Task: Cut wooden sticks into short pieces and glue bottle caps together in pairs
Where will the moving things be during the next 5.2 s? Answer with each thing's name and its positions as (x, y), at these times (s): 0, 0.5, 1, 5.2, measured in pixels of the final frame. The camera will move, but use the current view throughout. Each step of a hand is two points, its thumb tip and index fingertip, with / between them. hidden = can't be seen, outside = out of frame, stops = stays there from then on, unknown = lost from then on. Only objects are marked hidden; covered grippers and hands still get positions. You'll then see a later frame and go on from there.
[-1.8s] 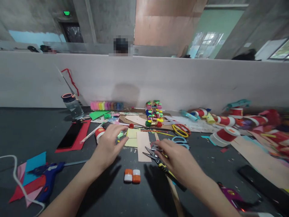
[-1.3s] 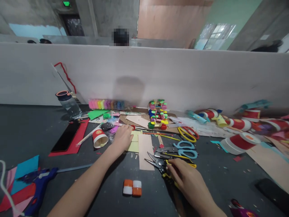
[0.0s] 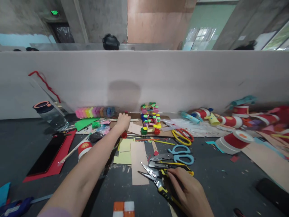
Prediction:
bottle cap toy car: (150, 129) (150, 129) (151, 129) (152, 122)
left hand: (132, 123)/(131, 118) (132, 124)/(131, 120) (147, 133)/(146, 128) unknown
right hand: (171, 174)/(168, 174) (171, 174)/(168, 175) (174, 173)/(169, 175) (162, 193)/(165, 192)

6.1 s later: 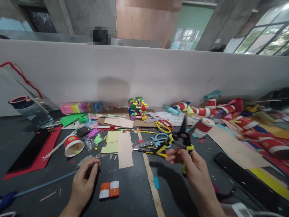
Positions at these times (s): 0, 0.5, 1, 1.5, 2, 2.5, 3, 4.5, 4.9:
yellow and black shears: (183, 142) (161, 146) (166, 147) stops
orange and white bottle cap pair: (105, 190) (105, 190) (105, 190) (105, 190) (105, 190) (105, 190) (105, 190) (102, 183) (104, 180)
orange and white bottle cap pair: (115, 189) (115, 189) (115, 189) (115, 189) (115, 189) (115, 189) (115, 189) (122, 181) (110, 178)
beige cardboard rectangle: (125, 150) (125, 150) (125, 150) (125, 150) (122, 153) (125, 156) (125, 154) (113, 151) (113, 151)
yellow and black utility knife: (153, 149) (153, 149) (145, 149) (142, 150) (137, 150) stops
left hand: (96, 164)/(99, 163) (99, 166)/(101, 165) (100, 167)/(103, 166) (99, 165)/(103, 165) (99, 165)/(102, 166) (99, 165)/(102, 166) (96, 165)/(100, 165) (99, 188)/(103, 182) (104, 188)/(104, 179)
right hand: (179, 148)/(172, 153) (167, 147)/(170, 150) (142, 147)/(144, 146) (129, 134)/(131, 131) (124, 143)/(129, 141) (126, 150)/(130, 148) (125, 145)/(127, 142) (121, 186)/(116, 175) (108, 183)/(103, 178)

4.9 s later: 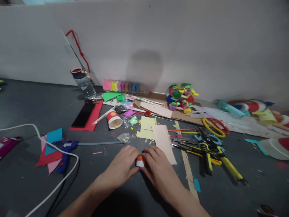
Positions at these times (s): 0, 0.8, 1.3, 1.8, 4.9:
orange and white bottle cap pair: (145, 162) hidden hidden (159, 168) hidden
pack of colorful clay: (121, 87) (121, 87) (121, 87) (121, 87) (161, 74)
red bottle cap: (148, 113) (148, 113) (148, 113) (145, 113) (152, 97)
left hand: (140, 167)/(141, 161) (142, 167)/(144, 160) (142, 165)/(144, 158) (141, 164)/(144, 154) unknown
right hand: (143, 165)/(141, 159) (146, 165)/(143, 158) (150, 160)/(149, 155) (146, 117)/(146, 112) (190, 71)/(191, 75)

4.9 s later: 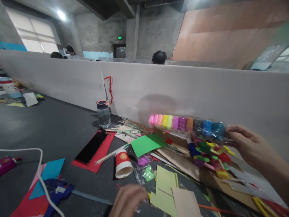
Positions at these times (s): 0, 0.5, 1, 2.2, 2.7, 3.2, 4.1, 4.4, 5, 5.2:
pack of colorful clay: (186, 125) (207, 125) (204, 127) (195, 128) (192, 127) (170, 126) (147, 125) (151, 125) (149, 128) (142, 126)
pink paper square: hidden hidden hidden (144, 142) (144, 142) (144, 142) (146, 145) (146, 134) (140, 155) (140, 155)
bunch of wrapped wooden sticks: (128, 128) (125, 130) (123, 131) (123, 146) (128, 151) (127, 149) stops
right hand: (220, 126)/(221, 131) (258, 138)/(257, 135) (251, 137)/(249, 133) (238, 135)/(236, 134) (233, 134)/(229, 132) unknown

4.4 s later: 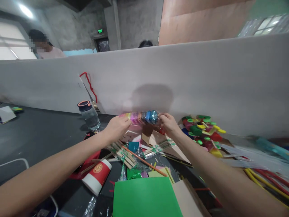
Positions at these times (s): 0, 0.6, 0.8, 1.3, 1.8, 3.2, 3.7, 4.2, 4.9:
pack of colorful clay: (139, 118) (139, 121) (131, 121) (133, 120) (127, 121) stops
red and white paper cup: (97, 177) (97, 177) (97, 177) (97, 177) (97, 177) (94, 170) (153, 131) (154, 131) (148, 136)
green paper sheet: (146, 198) (146, 198) (146, 198) (146, 198) (149, 207) (145, 200) stops
pink paper square: (135, 128) (131, 152) stops
left hand: (130, 128)/(129, 129) (129, 126)/(132, 119) (129, 123)/(129, 118) (129, 114)/(128, 109) (161, 135)/(161, 129) (98, 181)/(91, 160) (158, 134)/(155, 125) (158, 133)/(156, 124) (150, 146)/(151, 138)
right hand: (156, 112)/(155, 114) (153, 117)/(152, 117) (148, 116)/(149, 115) (172, 121)/(174, 123) (168, 191)/(171, 184) outside outside outside outside

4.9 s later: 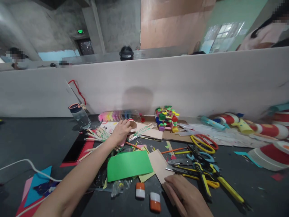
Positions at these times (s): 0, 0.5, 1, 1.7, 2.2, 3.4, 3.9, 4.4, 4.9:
orange and white bottle cap pair: (140, 190) (140, 190) (140, 190) (140, 193) (142, 202) (144, 204) (140, 205) stops
orange and white bottle cap pair: (155, 202) (155, 202) (155, 202) (152, 196) (152, 200) (152, 203) (148, 204) stops
left hand: (132, 131)/(133, 126) (134, 134)/(136, 130) (126, 133)/(128, 132) (141, 200)/(142, 191) (142, 209)/(142, 185) (146, 213)/(150, 194) (146, 211)/(149, 202) stops
right hand: (168, 183)/(164, 182) (168, 184)/(164, 184) (166, 186)/(163, 187) (153, 202)/(153, 196) (151, 213)/(148, 193) (154, 209)/(150, 197) (151, 212)/(148, 198) (151, 211)/(148, 200) (151, 210)/(148, 201)

